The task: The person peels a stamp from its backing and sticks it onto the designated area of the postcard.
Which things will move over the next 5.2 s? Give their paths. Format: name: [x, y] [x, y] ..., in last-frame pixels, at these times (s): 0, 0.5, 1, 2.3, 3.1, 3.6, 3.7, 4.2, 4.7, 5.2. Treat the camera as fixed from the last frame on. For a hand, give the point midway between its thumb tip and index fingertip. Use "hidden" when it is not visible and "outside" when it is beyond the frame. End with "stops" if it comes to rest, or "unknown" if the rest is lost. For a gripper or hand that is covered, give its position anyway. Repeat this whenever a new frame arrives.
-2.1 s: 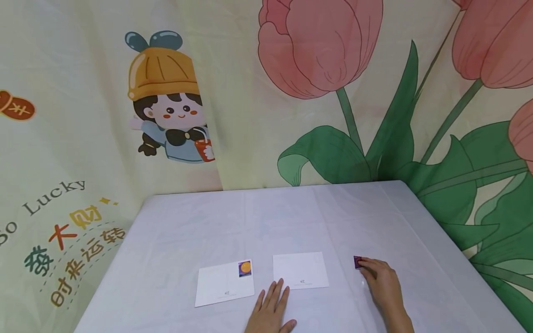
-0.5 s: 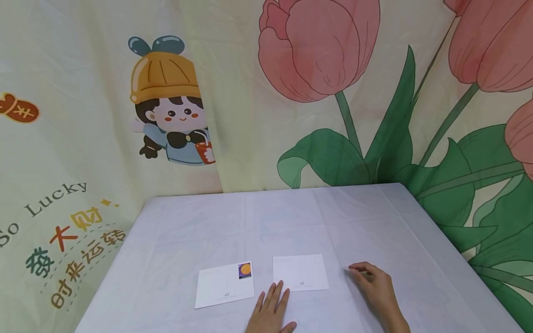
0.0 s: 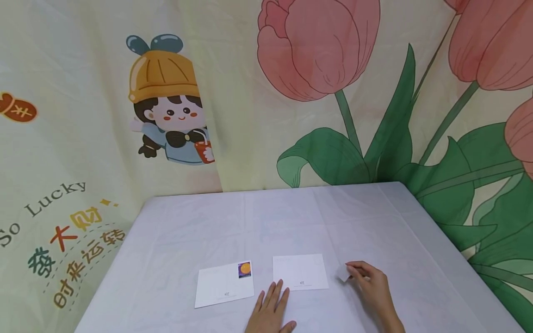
purple stamp with dark circle: [343, 274] [331, 281] [321, 285] [302, 292] [300, 290] [299, 289] [298, 289] [295, 292] stops
right hand: [332, 263] [319, 268] [308, 271] [288, 275] [288, 274] [285, 272] [283, 274] [278, 282] [277, 284] [282, 278]

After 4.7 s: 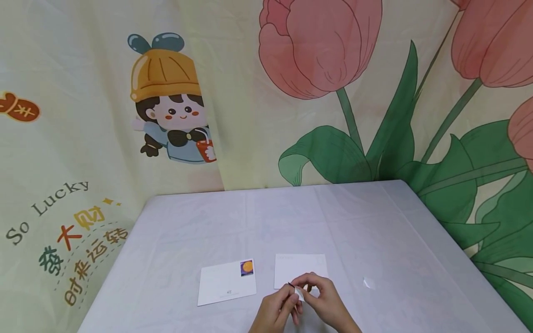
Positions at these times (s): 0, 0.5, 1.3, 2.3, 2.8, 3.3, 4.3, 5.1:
small white backing paper: hidden [299, 287] [302, 282] [345, 263] [376, 268] [379, 275] stops
right hand: [279, 282] [284, 277] [289, 273] [335, 256] [365, 261] [370, 271] [375, 268] [314, 263]

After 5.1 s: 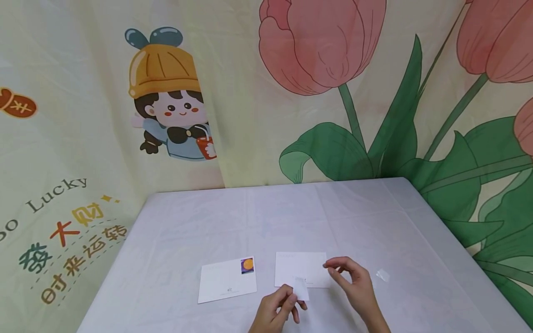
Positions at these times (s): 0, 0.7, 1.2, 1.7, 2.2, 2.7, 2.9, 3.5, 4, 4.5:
purple stamp with dark circle: [301, 289] [303, 293] [304, 291] [299, 290] [297, 291] [303, 277] [308, 264] [320, 255] [320, 260] [320, 260]
left hand: [284, 295] [286, 298] [288, 297] [276, 286] [276, 280] [282, 268] [287, 256] [300, 247] [299, 252] [299, 252]
right hand: [314, 261] [293, 280] [294, 282] [291, 289] [289, 292] [295, 279] [300, 267] [312, 258] [312, 263] [311, 263]

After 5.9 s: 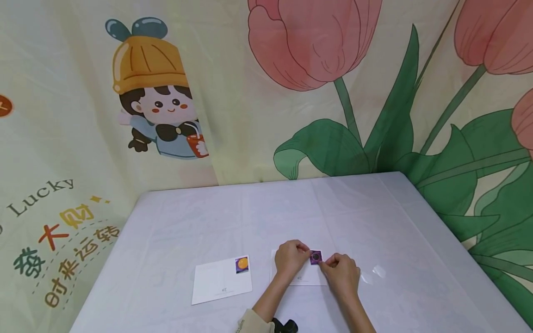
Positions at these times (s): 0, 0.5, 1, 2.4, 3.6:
left hand: [295, 248] [293, 247] [291, 246] [276, 292] [276, 293]
right hand: [308, 261] [308, 261] [308, 261] [290, 259] [295, 265]

